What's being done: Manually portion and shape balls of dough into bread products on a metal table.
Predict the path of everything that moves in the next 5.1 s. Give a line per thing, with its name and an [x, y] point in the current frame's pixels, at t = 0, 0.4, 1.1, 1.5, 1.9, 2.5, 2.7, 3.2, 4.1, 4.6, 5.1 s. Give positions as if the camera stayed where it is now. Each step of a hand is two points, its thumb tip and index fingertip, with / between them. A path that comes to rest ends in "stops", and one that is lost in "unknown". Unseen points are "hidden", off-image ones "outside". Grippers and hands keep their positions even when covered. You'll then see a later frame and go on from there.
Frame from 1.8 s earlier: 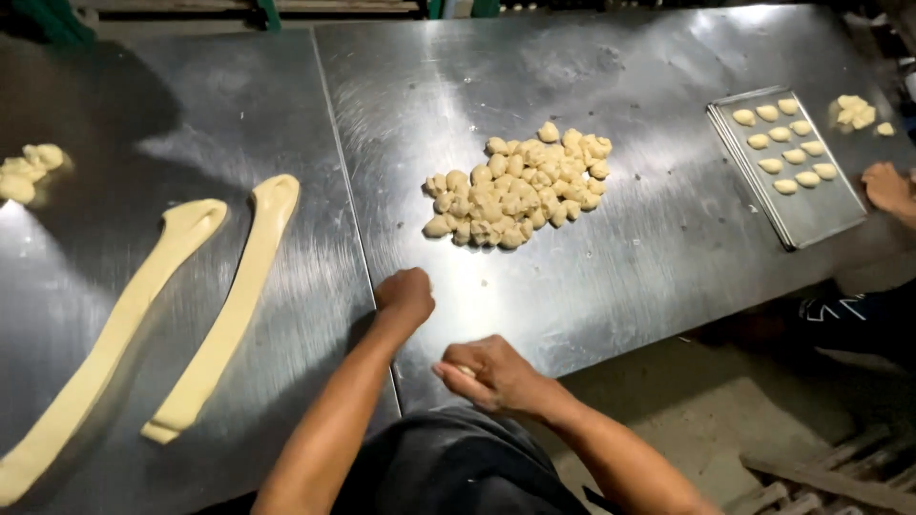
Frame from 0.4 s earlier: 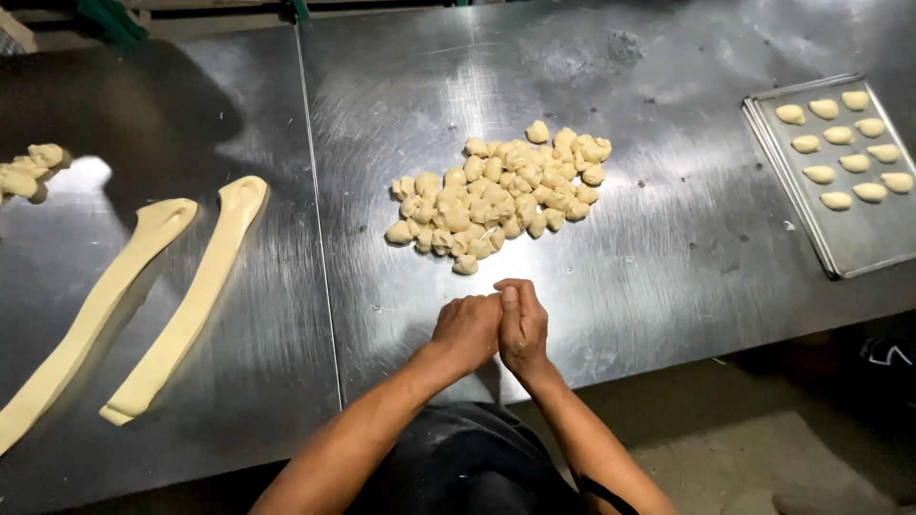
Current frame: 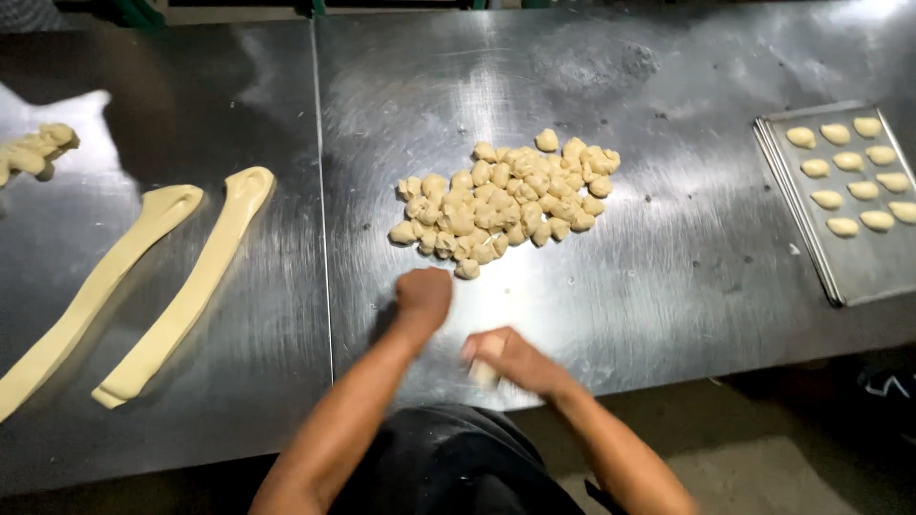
long dough strip: [199, 286] [199, 286] [199, 286] [202, 276] [180, 250] [210, 292] [217, 291] [262, 346] [370, 344] [317, 362] [328, 355]
short dough remnant: [484, 366] [410, 316] hidden hidden hidden hidden hidden hidden hidden hidden hidden
left hand: [436, 285]/[438, 289] [418, 325]/[416, 313] [189, 374]/[167, 355] [170, 393]/[137, 355] [141, 333]/[135, 317] [165, 425]/[145, 397] [182, 408]/[143, 378] [129, 377]/[125, 354] [254, 425]/[214, 395] [218, 281]/[188, 253] [287, 329]/[253, 301]
right hand: [467, 342]/[472, 358] [412, 339]/[409, 288] [360, 286]/[381, 289] [247, 193]/[209, 162] [226, 217]/[225, 205] [266, 186]/[261, 163] [256, 193]/[266, 161] [374, 308]/[375, 289] [514, 335]/[524, 295] [498, 334]/[510, 304] [526, 390]/[534, 363]

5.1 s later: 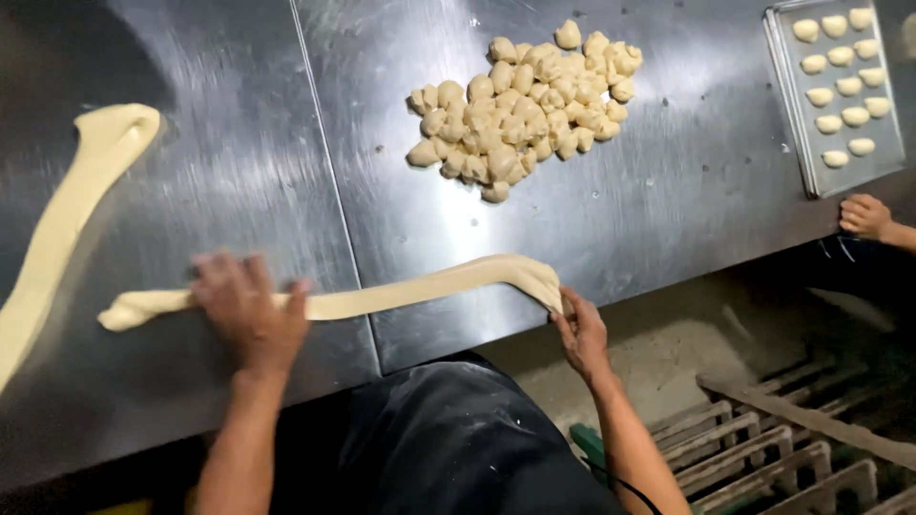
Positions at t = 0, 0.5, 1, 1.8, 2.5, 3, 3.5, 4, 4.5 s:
long dough strip: [351, 303] [427, 299] [448, 293] [376, 317] [210, 320] [225, 309] [244, 301] [251, 309] [285, 322]
small dough ball: hidden hidden [683, 357] [638, 263] [404, 293] [446, 277] [422, 259] [413, 33] [413, 33]
left hand: [306, 283]/[254, 252] [631, 281]/[636, 229] [675, 328]/[656, 267] [633, 289]/[616, 272] [360, 296]/[353, 298] [297, 221]/[305, 240] [321, 257]/[326, 285] [395, 265]/[347, 197] [432, 267]/[415, 265]
right hand: [555, 314]/[563, 288] [686, 351]/[684, 346] [682, 356]/[682, 343] [666, 266]/[654, 258] [344, 311]/[348, 307] [414, 308]/[412, 292] [406, 269]/[410, 293] [398, 270]/[391, 236] [448, 251]/[451, 220]

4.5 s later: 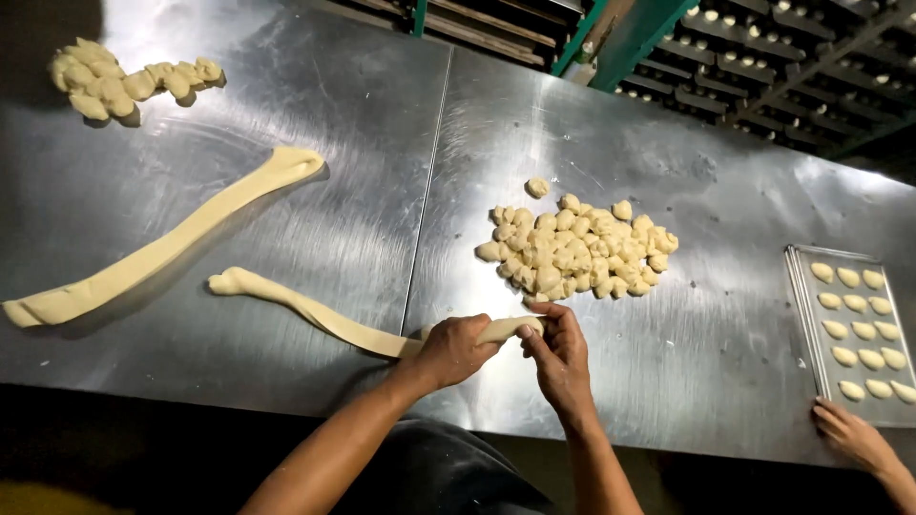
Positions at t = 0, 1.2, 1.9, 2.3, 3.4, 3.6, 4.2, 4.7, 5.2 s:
long dough strip: [372, 340] [325, 326] [328, 316] [337, 332] [336, 328] [339, 329] [341, 323] [316, 298] [316, 301]
left hand: [497, 342]/[483, 338] [459, 313]/[453, 315] [457, 295]/[466, 264] [504, 317]/[498, 318] [473, 318]/[469, 316] [505, 322]/[497, 325] [450, 297]/[447, 304] [450, 307]/[456, 282] [469, 340]/[468, 340]
right hand: [522, 327]/[529, 307] [478, 286]/[478, 296] [458, 305]/[464, 281] [507, 285]/[499, 287] [503, 301]/[507, 291] [511, 295]/[506, 292] [467, 318]/[469, 341] [459, 298]/[462, 287] [497, 312]/[487, 323]

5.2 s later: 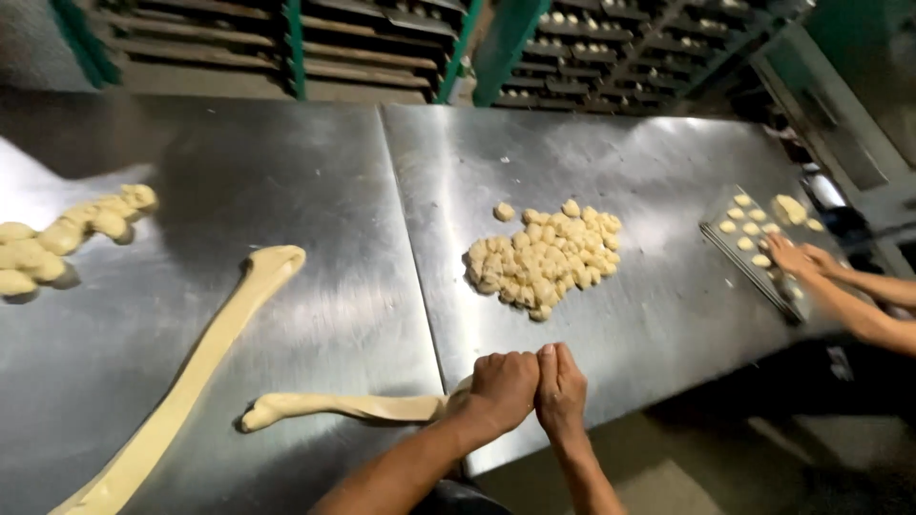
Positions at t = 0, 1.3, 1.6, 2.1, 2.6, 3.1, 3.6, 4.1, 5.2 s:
long dough strip: [379, 408] [390, 420] [361, 419] [360, 432] [430, 422] [434, 416] [374, 410] [382, 421] [368, 409]
left hand: [532, 382]/[529, 381] [527, 362]/[522, 362] [481, 353]/[474, 355] [474, 374]/[476, 324] [546, 363]/[538, 370] [527, 358]/[523, 359] [460, 348]/[457, 348] [489, 369]/[478, 344] [462, 362]/[456, 314]
right hand: [551, 350]/[540, 361] [533, 332]/[519, 333] [493, 345]/[493, 368] [482, 387]/[472, 358] [555, 348]/[544, 338] [538, 339]/[527, 338] [511, 414]/[511, 431] [518, 345]/[520, 327] [483, 355]/[484, 320]

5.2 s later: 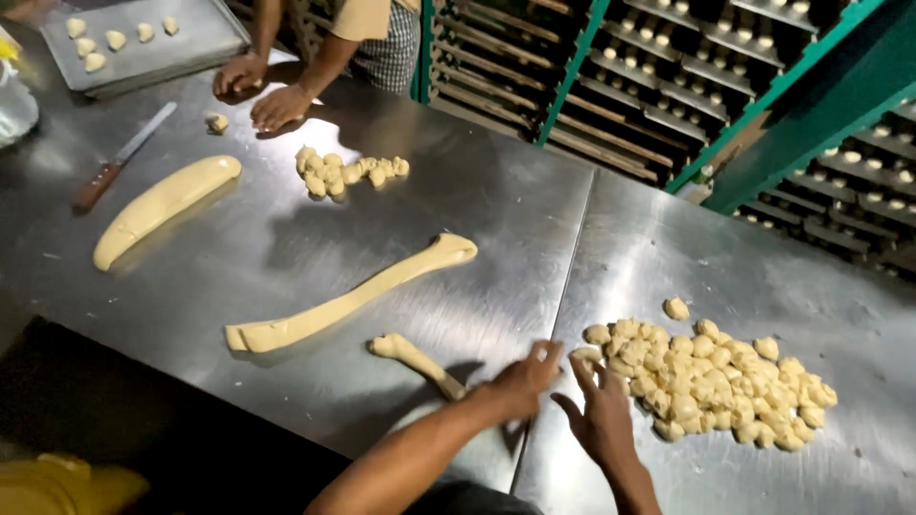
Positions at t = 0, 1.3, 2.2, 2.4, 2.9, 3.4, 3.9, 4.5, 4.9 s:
long dough strip: [437, 375] [451, 373] [410, 366] [413, 376] [425, 377] [399, 352] [390, 355] [493, 436] [496, 430]
left hand: [538, 396]/[559, 350] [543, 403]/[538, 400] [505, 402]/[535, 360] [499, 405]/[491, 405] [530, 398]/[521, 402] [456, 361]/[468, 322] [494, 377]/[496, 368] [539, 380]/[536, 381] [504, 385]/[533, 334]
right hand: [556, 389]/[575, 356] [561, 373]/[558, 387] [509, 405]/[511, 394] [533, 391]/[537, 382] [540, 371]/[537, 383] [488, 373]/[503, 349] [504, 357]/[508, 333] [560, 372]/[544, 382] [533, 388]/[546, 351]

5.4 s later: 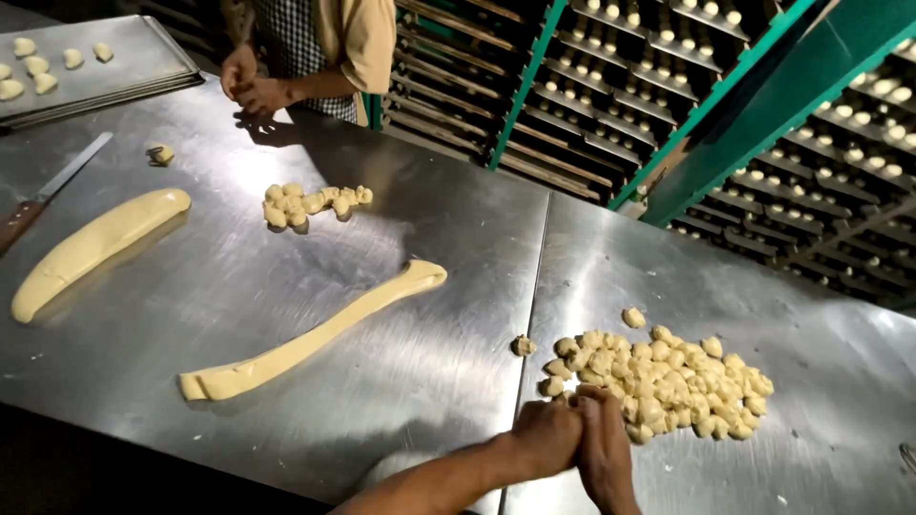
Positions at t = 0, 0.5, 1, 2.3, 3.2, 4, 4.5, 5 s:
long dough strip: [551, 436] [489, 438] [497, 440] [534, 422] [515, 410] [536, 401] [552, 394] [504, 429]
left hand: [581, 443]/[574, 437] [491, 394]/[491, 389] [529, 411]/[524, 412] [552, 424]/[548, 424] [521, 407]/[520, 379] [499, 394]/[502, 390] [547, 409]/[533, 410] [562, 440]/[554, 444]
right hand: [592, 402]/[583, 393] [504, 480]/[517, 503] [562, 386]/[566, 376] [564, 394]/[559, 381] [550, 428]/[538, 410] [512, 478]/[526, 490] [589, 392]/[591, 382] [580, 423]/[570, 443]

